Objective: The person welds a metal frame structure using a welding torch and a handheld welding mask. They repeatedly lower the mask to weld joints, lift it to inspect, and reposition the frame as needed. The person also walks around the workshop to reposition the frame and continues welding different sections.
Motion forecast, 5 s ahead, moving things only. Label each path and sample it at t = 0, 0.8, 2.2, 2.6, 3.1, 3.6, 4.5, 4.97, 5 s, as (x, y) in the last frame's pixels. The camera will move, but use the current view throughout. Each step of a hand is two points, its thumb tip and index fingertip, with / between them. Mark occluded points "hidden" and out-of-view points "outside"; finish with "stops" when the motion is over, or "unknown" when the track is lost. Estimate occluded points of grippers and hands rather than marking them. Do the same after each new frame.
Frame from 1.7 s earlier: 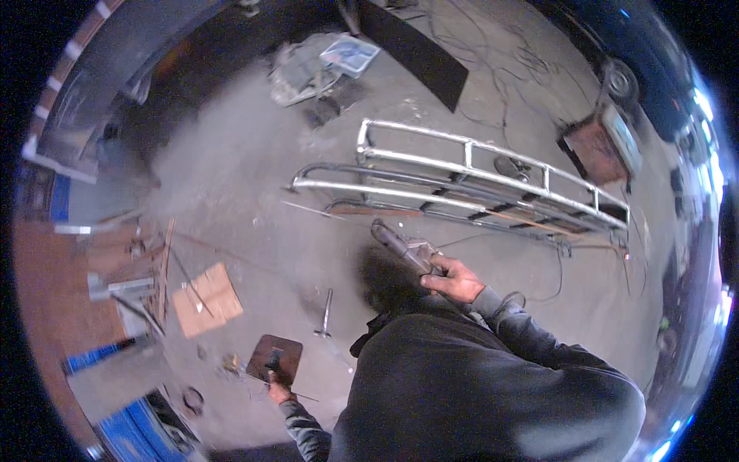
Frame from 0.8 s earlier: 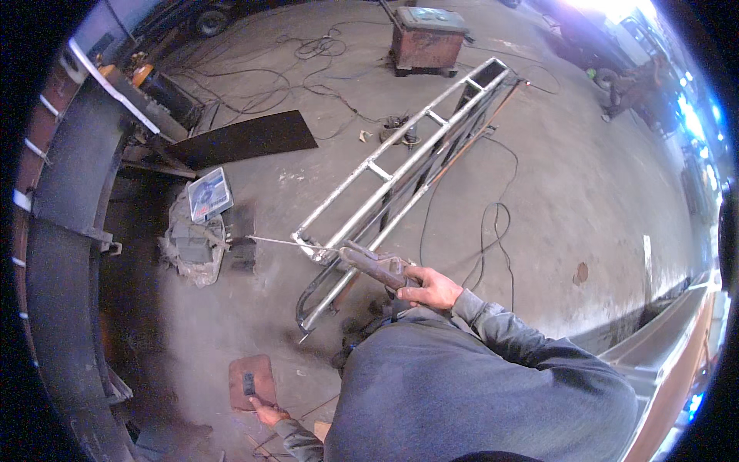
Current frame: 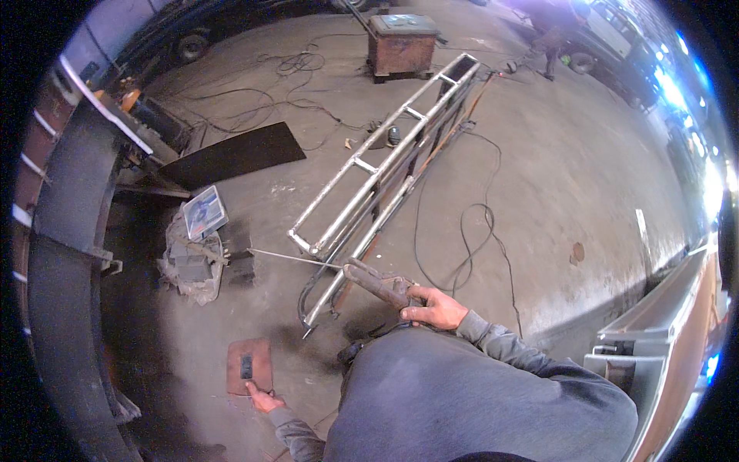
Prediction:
brown handheld welding mask: (248, 366) (270, 392) (270, 336) (324, 306) (270, 334) (324, 306) (278, 334) (294, 329) (303, 326)
welding torch (electrode holder): (382, 286) (410, 244) (388, 268) (391, 271) (378, 270) (389, 266) (381, 269) stops
left hand: (246, 382)/(251, 380) (281, 410)/(281, 402) (288, 368)/(286, 367) (324, 333)/(305, 343) (282, 364)/(280, 363) (324, 334)/(303, 347) (293, 365)/(291, 361) (304, 363)/(301, 362) (307, 358)/(303, 360)
right hand: (405, 314)/(403, 301) (441, 261)/(428, 255) (409, 262)/(408, 264) (400, 268)/(402, 270) (398, 261)/(396, 262) (396, 265)/(398, 264) (401, 258)/(400, 257) stops

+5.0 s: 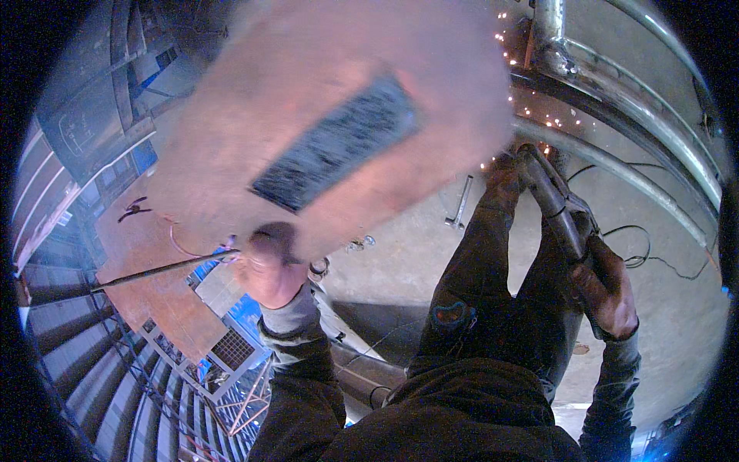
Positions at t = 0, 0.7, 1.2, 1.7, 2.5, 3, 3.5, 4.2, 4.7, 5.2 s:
brown handheld welding mask: (337, 139) (409, 167) (404, 165) (287, 122) (254, 119) (411, 166) (400, 157) (276, 126) (266, 123) (417, 176)
welding torch (electrode holder): (558, 206) (575, 225) (574, 223) (568, 210) (562, 207) (570, 229) (566, 227) (567, 225) (555, 212) (574, 233)
left hand: (255, 254)/(262, 220) (311, 268)/(287, 199) (311, 262)/(287, 204) (257, 238)/(241, 217) (211, 246)/(213, 198) (311, 260)/(301, 200) (308, 254)/(289, 190) (224, 251)/(225, 197) (219, 251)/(225, 197) (312, 271)/(299, 216)
right hand: (577, 272)/(582, 242) (585, 271)/(594, 226) (576, 262)/(582, 234) (587, 269)/(587, 259) (577, 278)/(584, 244) (573, 267)/(578, 237) (569, 268)/(575, 238) (582, 289)/(588, 254) (575, 278)/(581, 243) (579, 267)/(581, 246)

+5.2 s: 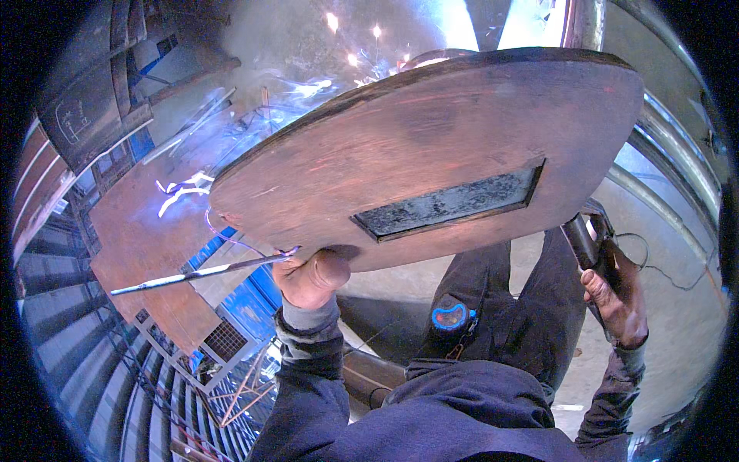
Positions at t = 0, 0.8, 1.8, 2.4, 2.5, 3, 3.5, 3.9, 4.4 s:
brown handheld welding mask: (439, 176) (434, 171) (287, 106) (442, 177) (442, 175) (436, 170) (274, 119) (267, 120) (258, 121)
welding torch (electrode holder): (587, 240) (588, 235) (564, 209) (586, 239) (586, 239) (583, 237) (577, 226) (569, 215) (569, 234)
left hand: (323, 276)/(308, 214) (312, 284)/(302, 214) (232, 252)/(238, 194) (331, 273)/(323, 224) (333, 276)/(325, 218) (330, 269)/(311, 199) (225, 256)/(221, 189) unknown
right hand: (590, 275)/(591, 253) (595, 274)/(596, 250) (591, 276)/(593, 247) (585, 270)/(586, 249) (586, 271)/(586, 249) (584, 271)/(585, 247) (594, 294)/(603, 262) (588, 285)/(590, 257) (582, 298)/(588, 267)

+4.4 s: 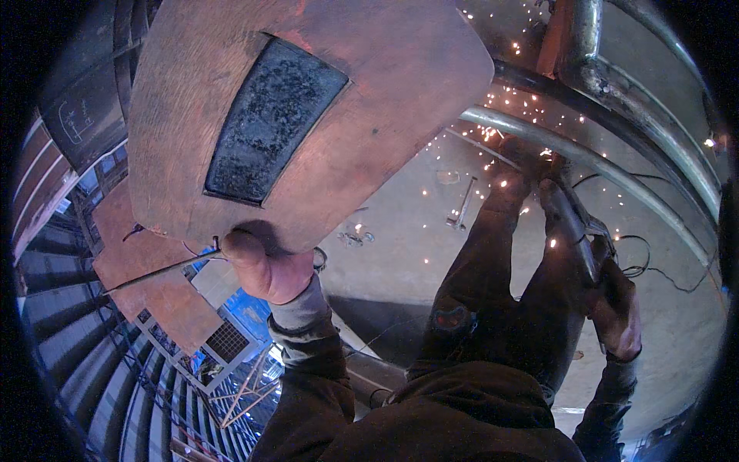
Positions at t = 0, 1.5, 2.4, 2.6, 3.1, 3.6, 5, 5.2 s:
brown handheld welding mask: (277, 119) (446, 169) (339, 126) (267, 110) (369, 130) (448, 164) (287, 114) (356, 124)
welding torch (electrode holder): (575, 233) (576, 240) (573, 252) (575, 238) (559, 221) (570, 247) (562, 225) (558, 219)
left hand: (223, 252)/(224, 183) (347, 265)/(335, 204) (259, 250)/(259, 189) (221, 252)/(226, 182) (272, 254)/(274, 194) (349, 278)/(326, 204) (236, 254)/(229, 186) (262, 249)/(272, 195)
right hand: (588, 296)/(593, 265) (579, 278)/(586, 254) (581, 318)/(581, 295) (582, 313)/(584, 283) (571, 290)/(573, 264) (569, 288)/(573, 266) (572, 291)/(578, 259) (569, 282)/(572, 254)

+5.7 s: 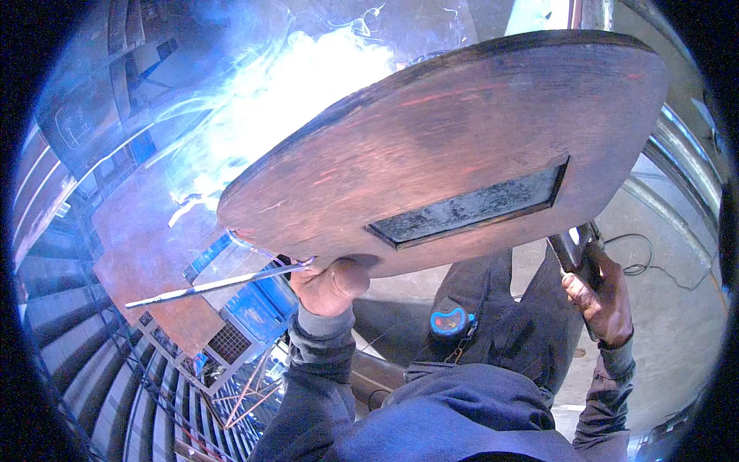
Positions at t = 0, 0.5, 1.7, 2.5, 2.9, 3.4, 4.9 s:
brown handheld welding mask: (457, 176) (455, 172) (248, 118) (295, 113) (455, 176) (454, 178) (264, 127)
welding torch (electrode holder): (576, 251) (576, 250) (569, 228) (555, 218) (572, 249) (572, 252) (554, 217)
left hand: (345, 285)/(333, 215) (344, 274)/(333, 211) (214, 261)/(209, 195) (236, 261)/(241, 194) (332, 279)/(327, 225) (329, 280)/(331, 233) (224, 265)/(221, 201)
right hand: (570, 281)/(572, 262) (570, 277)/(572, 257) (578, 298)/(586, 265) (569, 282)/(573, 256) (568, 277)/(570, 257) (566, 277)/(573, 260) (571, 283)/(577, 259)

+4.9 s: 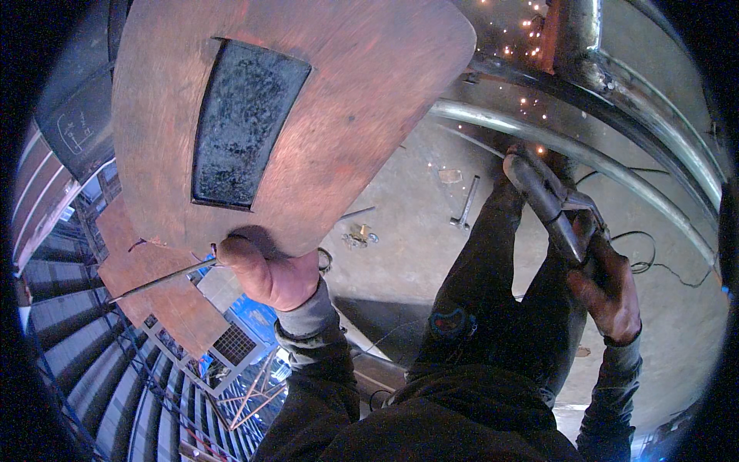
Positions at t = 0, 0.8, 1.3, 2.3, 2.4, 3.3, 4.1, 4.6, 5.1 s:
brown handheld welding mask: (254, 121) (445, 167) (441, 169) (235, 201) (222, 210) (355, 269) (283, 204) (228, 95) outside
welding torch (electrode holder): (554, 208) (576, 245) (574, 241) (592, 290) (598, 302) (532, 333) (287, 241) (234, 221) (317, 318)
left hand: (214, 256)/(213, 195) (324, 272)/(319, 216) (326, 285)/(321, 221) (226, 286)/(229, 253) (235, 276)/(239, 250) (350, 277)/(359, 272) (277, 217)/(285, 213) (211, 117)/(229, 109) (205, 5)/outside
right hand: (574, 277)/(580, 252) (572, 273)/(579, 241) (568, 271)/(575, 243) (587, 347)/(597, 306) (592, 356)/(600, 317) (532, 377)/(535, 339) (302, 289)/(314, 276) (255, 286)/(267, 269) (284, 321)/(314, 305)

